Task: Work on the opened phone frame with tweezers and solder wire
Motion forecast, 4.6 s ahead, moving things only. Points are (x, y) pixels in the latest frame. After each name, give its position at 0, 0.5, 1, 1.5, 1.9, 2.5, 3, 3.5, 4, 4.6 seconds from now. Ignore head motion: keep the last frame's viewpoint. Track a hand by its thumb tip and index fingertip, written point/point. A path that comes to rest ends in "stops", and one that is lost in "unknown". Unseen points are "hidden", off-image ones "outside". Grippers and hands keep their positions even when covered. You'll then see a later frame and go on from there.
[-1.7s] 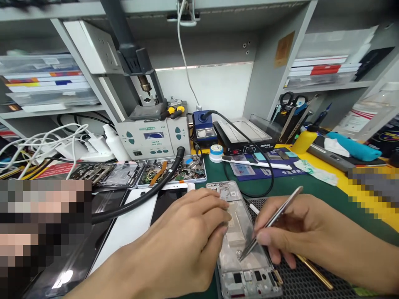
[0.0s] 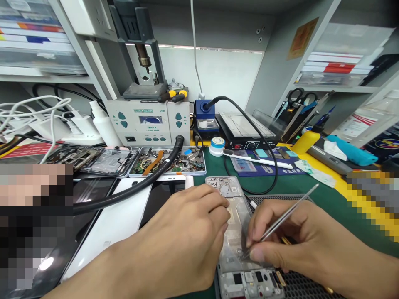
metal tweezers: (278, 222) (283, 222) (285, 223) (286, 224) (286, 223) (288, 226) (291, 232) (292, 235) (294, 231) (292, 238)
left hand: (226, 224)/(224, 240) (227, 224)/(229, 233) (224, 225)/(223, 238) (226, 223)/(234, 225) (225, 225)/(231, 228) (229, 224)/(234, 224) (228, 225)/(221, 241) (222, 228)/(222, 240) (224, 228)/(224, 237) (222, 232)/(223, 240)
right hand: (238, 263)/(257, 251) (236, 250)/(258, 248) (237, 257)/(261, 252) (237, 256)/(262, 255) (224, 249)/(239, 235) (239, 259)/(262, 254) (246, 259)/(261, 256) (249, 256)/(259, 256) (249, 254)/(260, 257) (249, 260)/(259, 260)

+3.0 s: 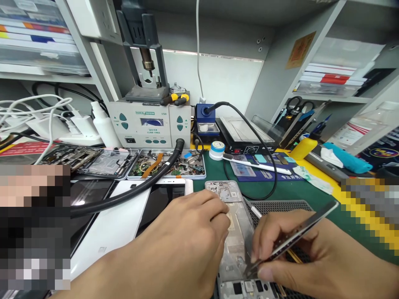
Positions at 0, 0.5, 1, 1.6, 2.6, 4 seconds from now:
metal tweezers: (291, 239) (292, 242) (294, 238) (292, 246) (295, 248) (308, 251)
left hand: (228, 231)/(221, 247) (222, 234)/(222, 246) (224, 235)/(224, 243) (222, 238)/(222, 247) (222, 234)/(221, 243) (224, 232)/(220, 241)
right hand: (246, 267)/(260, 264) (249, 264)/(259, 264) (249, 262)/(260, 264) (249, 268)/(259, 268) (250, 266)/(263, 271) (248, 261)/(264, 274)

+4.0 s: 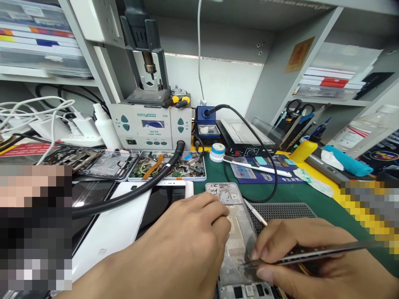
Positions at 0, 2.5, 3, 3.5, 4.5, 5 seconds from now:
left hand: (225, 235)/(220, 244) (224, 238)/(231, 236) (224, 240)/(231, 239) stops

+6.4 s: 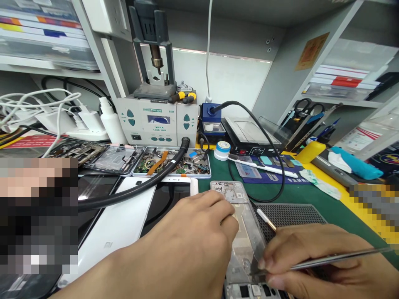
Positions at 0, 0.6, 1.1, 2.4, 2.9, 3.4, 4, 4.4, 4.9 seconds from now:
metal tweezers: (319, 262) (322, 264) (325, 253) hidden (359, 290) (363, 285) (336, 274) (322, 253) (315, 239)
left hand: (228, 241)/(235, 238) (228, 241)/(235, 239) (234, 240)/(231, 244) (229, 240)/(234, 242) (230, 238)/(233, 243) (228, 238)/(233, 242) (239, 237)/(245, 243) (250, 263)/(246, 262) (253, 247)/(245, 256)
right hand: (257, 277)/(266, 277) (254, 271)/(263, 276) (263, 288)/(264, 262) unknown

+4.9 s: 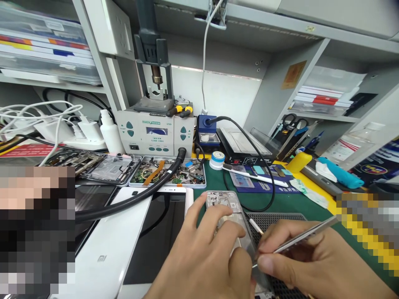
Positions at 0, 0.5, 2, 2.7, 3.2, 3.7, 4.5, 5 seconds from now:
metal tweezers: (299, 247) (294, 235) (308, 231) (310, 229) (310, 230) (311, 237) (307, 254) (305, 257)
left hand: (245, 256)/(237, 266) (236, 253)/(238, 276) (249, 271)/(247, 290) (252, 275)/(245, 298) (244, 272)/(247, 288) (231, 257)/(240, 292) (224, 274)/(249, 296) (220, 250)/(238, 265)

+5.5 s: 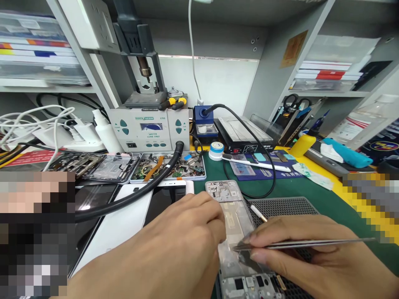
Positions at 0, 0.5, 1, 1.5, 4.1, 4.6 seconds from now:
metal tweezers: (301, 244) (291, 244) (291, 243) (291, 241) hidden (329, 212)
left hand: (214, 239)/(227, 259) (209, 240)/(225, 253) (210, 243)/(222, 257) (212, 241)/(224, 258) (217, 243)/(219, 256) (216, 237)/(227, 256)
right hand: (244, 248)/(248, 251) (234, 246)/(237, 251) (235, 245)/(238, 257) (237, 248)/(239, 257) unknown

